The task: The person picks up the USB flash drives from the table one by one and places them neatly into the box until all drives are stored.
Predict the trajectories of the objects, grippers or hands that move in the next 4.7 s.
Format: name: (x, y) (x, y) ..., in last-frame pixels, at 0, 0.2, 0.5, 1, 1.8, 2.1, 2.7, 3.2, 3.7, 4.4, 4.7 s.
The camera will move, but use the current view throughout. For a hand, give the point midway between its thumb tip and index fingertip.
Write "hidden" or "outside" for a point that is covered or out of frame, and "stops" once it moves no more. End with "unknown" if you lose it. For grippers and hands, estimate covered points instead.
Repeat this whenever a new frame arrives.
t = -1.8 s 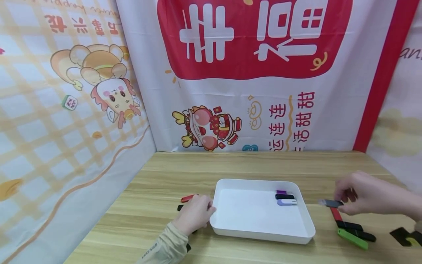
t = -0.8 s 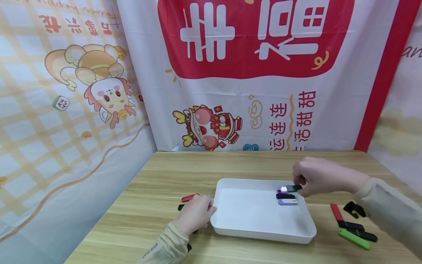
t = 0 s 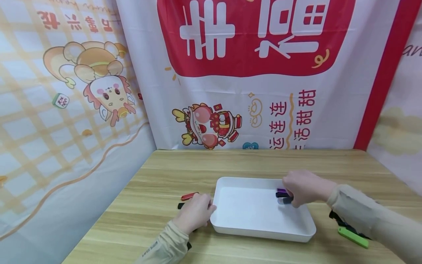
right hand: (292, 197) (291, 200) (289, 203) (289, 203) (288, 202) (290, 202) (321, 210) (346, 215) (354, 229) (353, 236) (353, 236)

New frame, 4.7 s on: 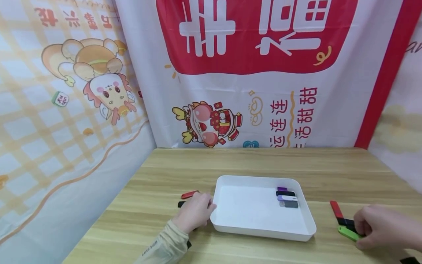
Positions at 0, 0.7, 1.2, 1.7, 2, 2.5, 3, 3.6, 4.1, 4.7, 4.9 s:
green USB flash drive: (350, 234) (350, 234) (350, 236) (346, 231) (344, 225) (339, 214) (322, 197) (298, 192) (287, 197) (288, 207) (289, 207)
right hand: (352, 236) (353, 237) (353, 238) (350, 234) (347, 230) (341, 220) (323, 203) (298, 196) (287, 200) (291, 207) (292, 208)

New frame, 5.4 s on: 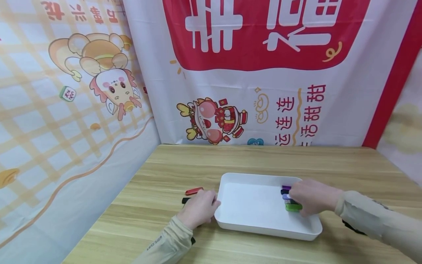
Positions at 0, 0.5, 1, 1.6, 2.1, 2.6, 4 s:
right hand: (296, 208) (297, 208) (306, 202) (351, 213) (364, 220) (365, 222) (369, 232)

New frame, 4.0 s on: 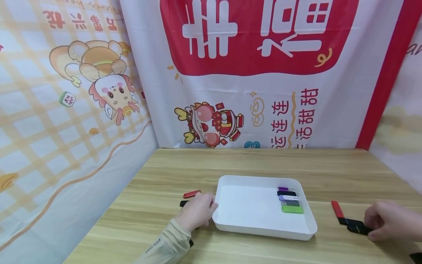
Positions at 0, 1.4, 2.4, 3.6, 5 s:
black USB flash drive: (359, 230) (359, 230) (355, 225) (331, 199) (290, 209)
right hand: (361, 230) (362, 230) (359, 227) (334, 204) (292, 210)

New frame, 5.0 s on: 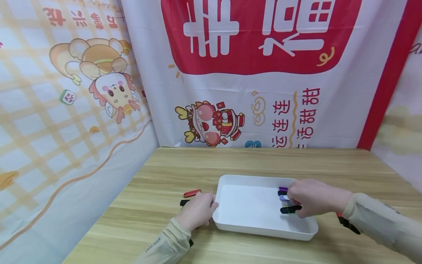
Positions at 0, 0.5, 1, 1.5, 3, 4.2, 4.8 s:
right hand: (293, 210) (298, 211) (297, 212) (295, 209) (356, 216) (353, 220) (354, 222)

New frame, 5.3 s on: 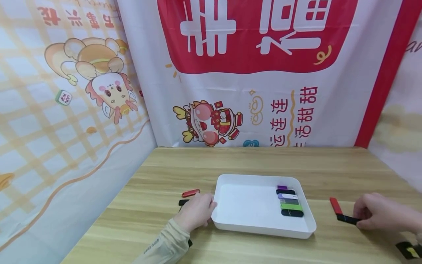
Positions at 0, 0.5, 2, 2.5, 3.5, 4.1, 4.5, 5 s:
black USB flash drive: (349, 219) (348, 219) (338, 207) (325, 197) (296, 197) (291, 216) stops
right hand: (351, 221) (351, 220) (340, 212) (328, 202) (298, 202) (295, 215) (298, 214) (299, 215)

